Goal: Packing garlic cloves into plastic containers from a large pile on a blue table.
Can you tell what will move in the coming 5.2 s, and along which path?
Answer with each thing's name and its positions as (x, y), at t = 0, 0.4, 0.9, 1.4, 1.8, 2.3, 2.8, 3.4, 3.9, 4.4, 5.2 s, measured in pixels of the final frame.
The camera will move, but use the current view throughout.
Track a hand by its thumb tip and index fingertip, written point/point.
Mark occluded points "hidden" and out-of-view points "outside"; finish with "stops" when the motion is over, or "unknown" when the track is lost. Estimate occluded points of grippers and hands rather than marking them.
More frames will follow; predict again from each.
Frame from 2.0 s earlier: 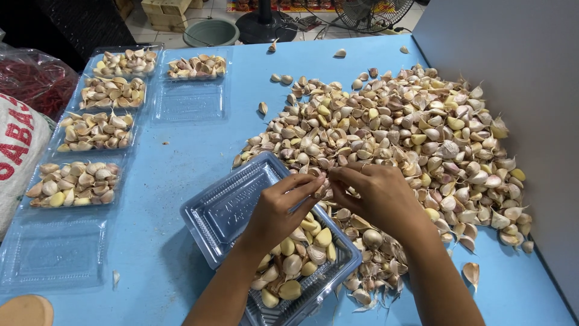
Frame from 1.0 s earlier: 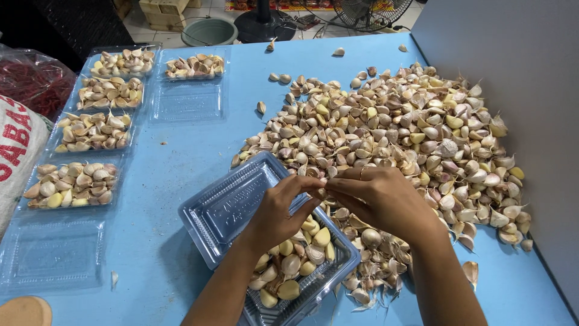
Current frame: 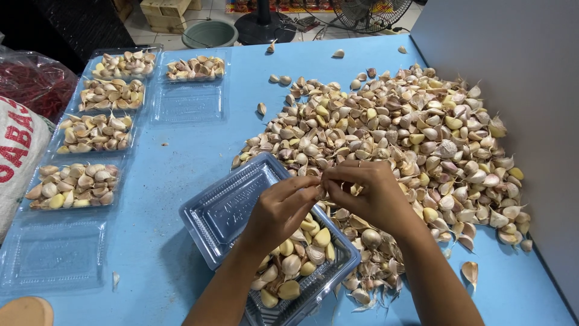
small pale garlic clove: (320, 190) (320, 190) (317, 190) (309, 185) (310, 187) (311, 191) stops
left hand: (317, 198)/(323, 196) (315, 199)/(321, 199) (319, 199)/(316, 203) (314, 190)/(314, 180) (319, 193)/(316, 174) (321, 198)/(319, 179) (323, 199)/(319, 180) stops
right hand: (326, 187)/(318, 183) (329, 178)/(319, 180) (331, 171)/(323, 177) (353, 157)/(350, 155) (364, 182)/(362, 178) (330, 199)/(324, 193) (324, 199)/(322, 194) (322, 197)/(325, 196) (324, 194)/(316, 190) (324, 197)/(316, 190) (320, 197)/(322, 194)

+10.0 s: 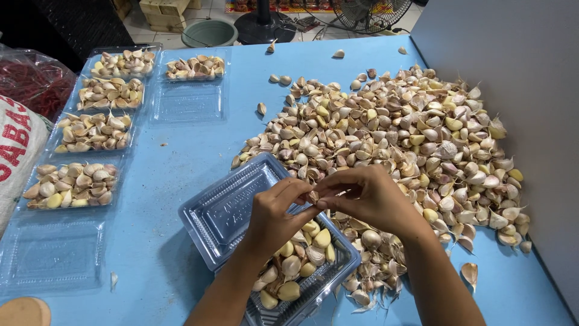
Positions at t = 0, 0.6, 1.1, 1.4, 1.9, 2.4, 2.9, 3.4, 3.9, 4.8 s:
small pale garlic clove: (312, 197) (306, 194) (310, 189) (303, 191) (300, 192) hidden hidden hidden hidden hidden
left hand: (323, 202)/(313, 192) (318, 197)/(311, 187) (317, 190)/(321, 182) (319, 192)/(317, 183) (312, 187)/(314, 190) (323, 192)/(312, 208) (312, 187)/(308, 199) (314, 202)/(316, 199) (315, 202)/(316, 201) (331, 216)/(335, 194)
right hand: (320, 207)/(318, 190) (311, 203)/(311, 188) (326, 190)/(321, 181) (330, 195)/(326, 185) (330, 199)/(326, 190) (329, 196)/(321, 187) (349, 199)/(333, 180) (354, 198)/(349, 195) (345, 205)/(344, 198) (333, 210)/(319, 204)

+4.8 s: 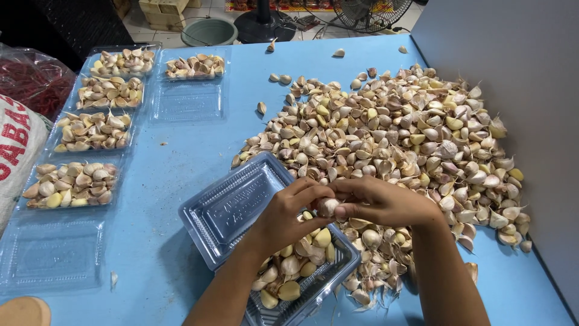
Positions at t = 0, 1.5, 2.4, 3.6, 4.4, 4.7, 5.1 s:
plump pinkish garlic clove: (327, 207) (320, 198) (322, 197) (321, 199) (319, 202) (319, 204) (320, 199)
left hand: (332, 216)/(336, 193) (322, 209)/(326, 189) (323, 205)/(330, 185) (322, 206)/(326, 187) (322, 206)/(320, 194) (324, 210)/(319, 196) (325, 210)/(319, 193)

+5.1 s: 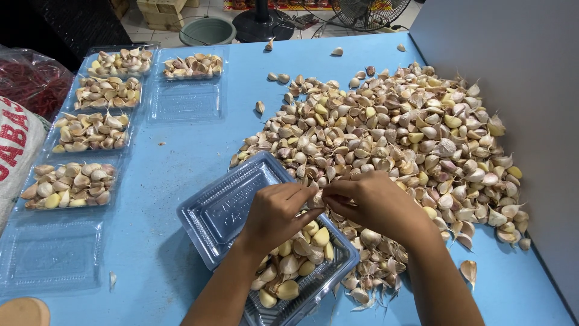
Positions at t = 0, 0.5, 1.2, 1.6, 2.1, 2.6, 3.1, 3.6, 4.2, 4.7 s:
plump pinkish garlic clove: (318, 199) (322, 196) (320, 197) (318, 197) (315, 197) (316, 200) (317, 196) (319, 200) (318, 195) (312, 188)
left hand: (323, 209)/(316, 192) (317, 207)/(326, 185) (325, 207)/(331, 187) (325, 207)/(326, 189) (327, 209)/(326, 187) (329, 211)/(329, 186) (326, 208)/(329, 182) (325, 210)/(333, 184) (323, 205)/(328, 182) (309, 197)/(317, 182)
right hand: (327, 208)/(328, 203) (330, 200)/(335, 197) (340, 194)/(340, 200) (351, 185)/(351, 182) (339, 203)/(330, 194) (328, 209)/(321, 204) (327, 203)/(323, 199) (328, 205)/(324, 204) (328, 202)/(323, 199) (335, 182)/(333, 180)

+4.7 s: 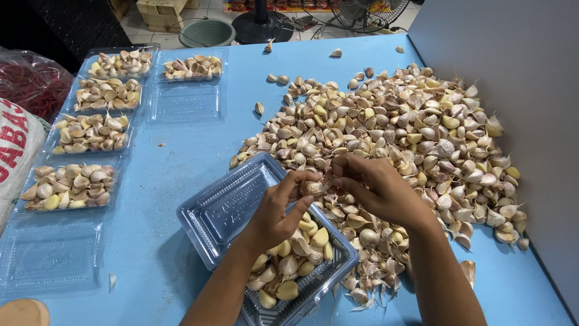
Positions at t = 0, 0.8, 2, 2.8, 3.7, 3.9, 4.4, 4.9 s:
plump pinkish garlic clove: (311, 188) (310, 192) (305, 194) (306, 185) (306, 199) (307, 199) (308, 194) (311, 193)
left hand: (309, 198)/(316, 183) (318, 201)/(318, 187) (317, 204)/(307, 192) (315, 194)/(315, 174) (326, 209)/(324, 187) (327, 212)/(323, 190) (325, 203)/(321, 183) (315, 196)/(322, 180)
right hand: (334, 183)/(332, 181) (337, 194)/(329, 182) (321, 197)/(319, 194) (355, 175)/(342, 171) (317, 205)/(314, 201) (317, 205)/(316, 206) (318, 197)/(324, 199) (332, 189)/(334, 191)

